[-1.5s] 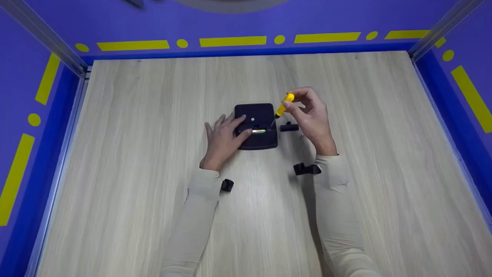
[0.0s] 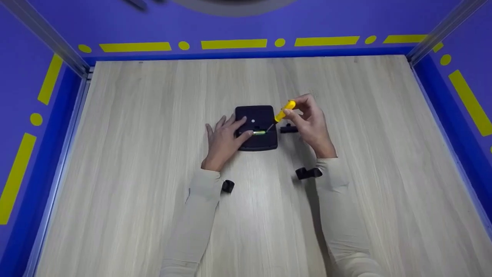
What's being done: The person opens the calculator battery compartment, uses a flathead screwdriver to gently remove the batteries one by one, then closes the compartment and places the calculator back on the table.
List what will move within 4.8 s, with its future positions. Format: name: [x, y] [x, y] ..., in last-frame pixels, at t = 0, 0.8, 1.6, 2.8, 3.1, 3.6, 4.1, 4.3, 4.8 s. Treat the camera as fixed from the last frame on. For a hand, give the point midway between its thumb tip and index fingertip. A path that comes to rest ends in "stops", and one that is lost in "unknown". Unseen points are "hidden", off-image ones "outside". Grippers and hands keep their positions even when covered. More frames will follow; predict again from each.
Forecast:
yellow-handled flathead screwdriver: [281, 115] [287, 118] [290, 117] [280, 117] [276, 120] [271, 122] [266, 121] [266, 120] [275, 119]
right hand: [290, 110] [300, 112] [305, 111] [287, 114] [282, 118] [273, 122] [267, 124] [267, 122] [279, 115]

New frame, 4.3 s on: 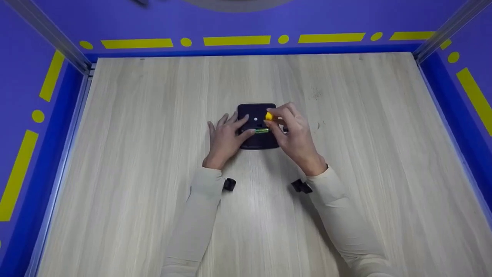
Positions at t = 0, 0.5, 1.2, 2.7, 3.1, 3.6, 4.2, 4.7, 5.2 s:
yellow-handled flathead screwdriver: [269, 119] [277, 117] [285, 113] [269, 119] [278, 116] [285, 113] [288, 112] [290, 111] [293, 109]
right hand: [269, 121] [282, 114] [296, 106] [270, 121] [283, 112] [295, 106] [300, 104] [301, 104] [306, 101]

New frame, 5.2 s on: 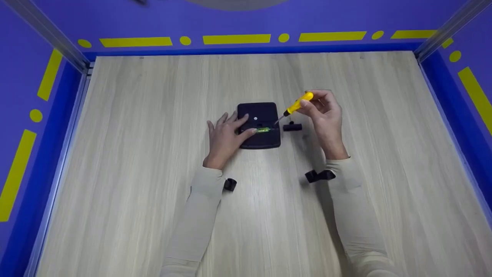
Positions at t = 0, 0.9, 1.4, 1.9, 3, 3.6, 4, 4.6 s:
yellow-handled flathead screwdriver: [293, 109] [328, 94] [330, 97] [331, 98] [326, 112] stops
right hand: [306, 101] [337, 95] [339, 98] [339, 100] [333, 120] stops

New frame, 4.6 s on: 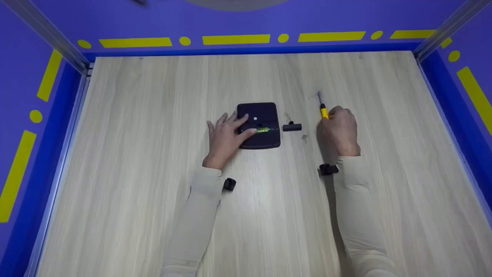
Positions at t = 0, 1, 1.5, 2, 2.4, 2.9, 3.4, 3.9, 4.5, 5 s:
right hand: [331, 121] [314, 112] [310, 113] [307, 114] [302, 115] [288, 121] [268, 132] [265, 134] stops

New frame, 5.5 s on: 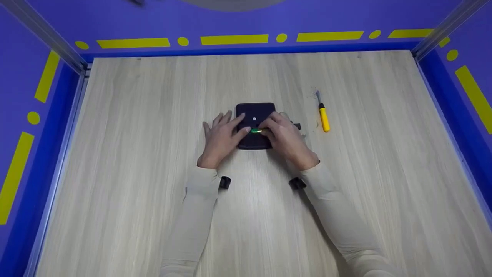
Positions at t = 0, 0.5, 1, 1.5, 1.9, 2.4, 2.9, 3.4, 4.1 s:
green battery: [259, 131] [259, 131] [260, 131] [261, 130] [268, 123] [269, 122] [280, 114] [290, 105] [289, 104]
right hand: [264, 133] [264, 133] [264, 134] [266, 133] [272, 127] [274, 126] [285, 118] [294, 109] [294, 108]

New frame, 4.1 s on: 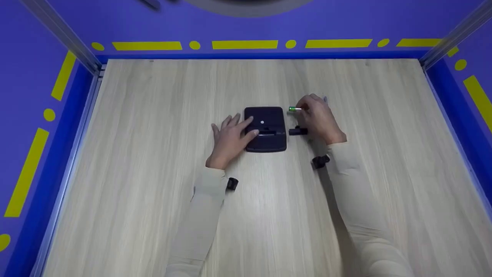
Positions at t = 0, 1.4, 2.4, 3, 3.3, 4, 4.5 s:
right hand: [301, 112] [298, 115] [302, 117] [298, 132] [298, 133] [298, 131] [300, 126]

